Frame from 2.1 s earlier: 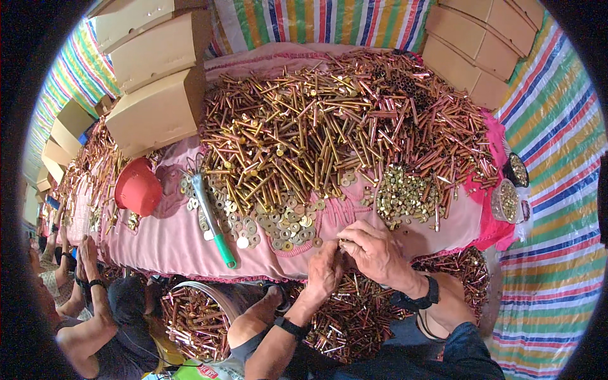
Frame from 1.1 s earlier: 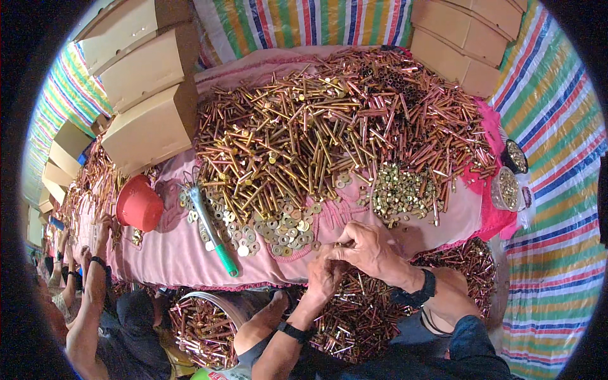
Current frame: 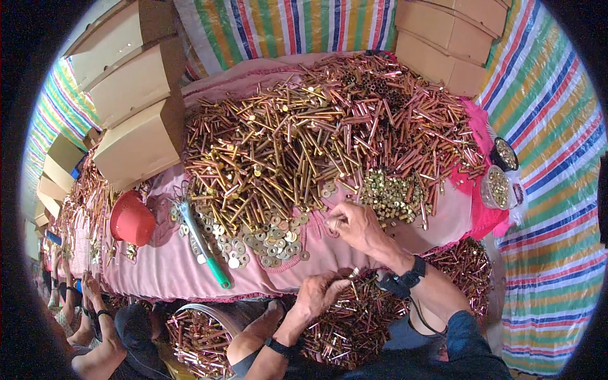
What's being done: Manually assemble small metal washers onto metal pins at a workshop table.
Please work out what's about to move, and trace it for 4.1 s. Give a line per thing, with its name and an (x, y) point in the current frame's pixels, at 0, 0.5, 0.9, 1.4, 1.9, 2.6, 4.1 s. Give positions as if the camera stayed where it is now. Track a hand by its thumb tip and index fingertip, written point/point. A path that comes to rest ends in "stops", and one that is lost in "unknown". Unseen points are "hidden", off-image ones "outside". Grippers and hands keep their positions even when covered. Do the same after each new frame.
brass bolt: hidden (305, 188) (286, 250) (308, 258) (312, 254) (309, 257) (321, 251)
flat metal washer: hidden hidden hidden (307, 220) (318, 222) (309, 254) hidden
left hand: (348, 281)/(344, 278) (327, 270)/(325, 267) (291, 250)/(304, 247) (318, 263)/(318, 261) (318, 258)/(317, 255) (315, 259)/(314, 257) (324, 259)/(324, 250)
right hand: (327, 223)/(335, 221) (305, 201)/(304, 189) (298, 269)/(296, 259) (310, 223)/(314, 218) (320, 221)/(322, 221) (367, 202)/(368, 200) (330, 258)/(334, 252)

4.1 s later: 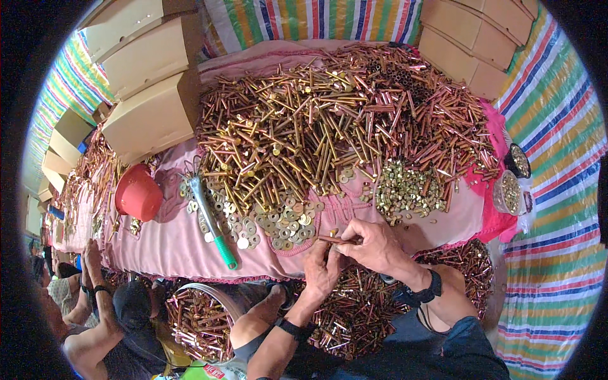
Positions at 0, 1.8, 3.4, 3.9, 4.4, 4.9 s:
brass bolt: (333, 237) (321, 243) (333, 242) stops
copper-colored sleeve tube: (337, 240) (321, 246) hidden hidden hidden hidden
right hand: (343, 245)/(347, 240) (396, 225)/(404, 226) (345, 237)/(337, 229) (339, 244)/(331, 238) (333, 250)/(334, 233) (331, 253)/(334, 235)

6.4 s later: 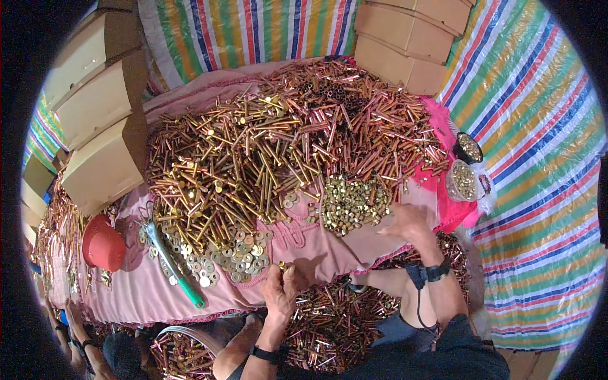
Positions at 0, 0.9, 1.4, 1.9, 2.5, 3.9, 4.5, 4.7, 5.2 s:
brass bolt: (282, 267) (284, 263) (281, 261) (287, 259) (279, 257) (300, 274) hidden hidden hidden
brass bolt: hidden hidden hidden hidden hidden hidden (253, 222) (259, 259) (268, 265)
pile of small brass nuts: (354, 203) (343, 203) (311, 203) (317, 199) stops
left hand: (290, 268)/(285, 276) (292, 266)/(288, 270) (291, 263)/(288, 270) (295, 261)/(291, 268) (290, 259)/(286, 268) (311, 279)/(306, 277) (273, 271)/(278, 269) (261, 263)/(271, 259) (277, 263)/(282, 263)
right hand: (378, 234)/(390, 216) (351, 228)/(369, 199) (306, 213)/(325, 174) (333, 238)/(332, 216) (367, 326)/(374, 325) (285, 262)/(292, 257) (260, 234)/(269, 232) (274, 270)/(281, 269) (318, 248)/(320, 245)

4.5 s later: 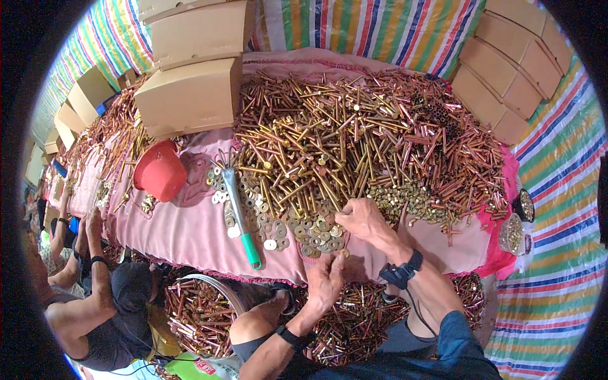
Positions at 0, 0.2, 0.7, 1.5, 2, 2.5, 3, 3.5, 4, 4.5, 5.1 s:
brass bolt: (335, 204) (332, 240) (340, 249) (343, 251) (321, 249) (315, 250) (342, 253) (341, 252) (340, 250) (344, 251) (334, 252)
copper-colored sleeve tube: hidden hidden hidden hidden hidden (339, 252) (345, 245) (352, 233) (346, 236) (348, 241) hidden
left hand: (342, 256)/(343, 255) (333, 245)/(341, 244) (349, 250)/(353, 251) (353, 252)/(354, 253) (330, 248)/(332, 250) (323, 250)/(326, 251) (348, 253)/(347, 252) (347, 252)/(346, 249) (344, 253)/(344, 245) (346, 254)/(344, 243) (341, 255)/(337, 243)
right hand: (339, 218)/(347, 219) (344, 255)/(348, 257) (387, 248)/(388, 246) (444, 223)/(450, 221) (412, 230)/(410, 222) (343, 257)/(347, 247) (348, 244)/(341, 245) (368, 218)/(362, 216) (353, 240)/(353, 218) (348, 247)/(350, 222) (371, 228)/(369, 220)

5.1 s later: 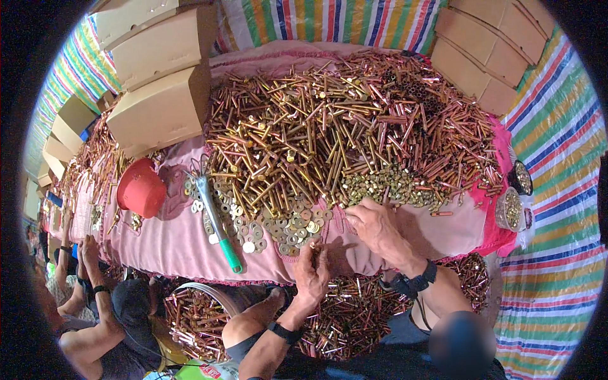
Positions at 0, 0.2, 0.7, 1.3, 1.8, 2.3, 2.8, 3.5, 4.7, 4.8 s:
brass bolt: (315, 248) (318, 244) (323, 245) (322, 248) (326, 245) (331, 245) (336, 242) (327, 248) stops
left hand: (323, 250)/(318, 238) (325, 248)/(319, 234) (327, 248)/(321, 235) (325, 257)/(326, 240) (327, 254)/(327, 238) (328, 261)/(331, 236) (330, 260)/(332, 236) (327, 266)/(327, 240) stops
right hand: (351, 219)/(349, 211) (353, 217)/(353, 211) (331, 239)/(326, 232) (328, 246)/(320, 241) (328, 246)/(324, 236) (332, 244)/(327, 235) (329, 247)/(329, 238) (326, 252)/(330, 243) stops

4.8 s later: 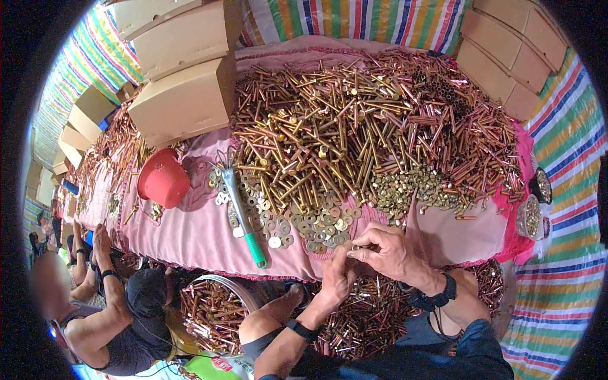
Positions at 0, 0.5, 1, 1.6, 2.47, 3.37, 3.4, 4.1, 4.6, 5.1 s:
brass bolt: (351, 250) (349, 252) (349, 252) (357, 248) (365, 258) (369, 252) (370, 251) (359, 257) hidden hidden
brass bolt: hidden hidden hidden hidden hidden hidden hidden hidden (348, 183) (338, 238)
small brass nut: hidden hidden hidden (363, 241) (376, 243) (378, 242) (378, 241) (367, 249) hidden hidden
left hand: (349, 268)/(351, 241) (348, 267)/(353, 244) (345, 267)/(351, 249) (355, 256)/(353, 245) (355, 253)/(366, 277) (363, 259)/(358, 267) (363, 257)/(358, 267) (351, 259)/(348, 271) (367, 281)/(364, 275) (348, 233)/(354, 229)
right hand: (352, 254)/(357, 244) (350, 255)/(353, 245) (352, 255)/(350, 246) (366, 244)/(363, 234) (380, 242)/(372, 237) (381, 240)/(384, 242) (381, 239)/(383, 243) (361, 250)/(370, 249) (354, 197)/(359, 186) (359, 249)/(360, 243)

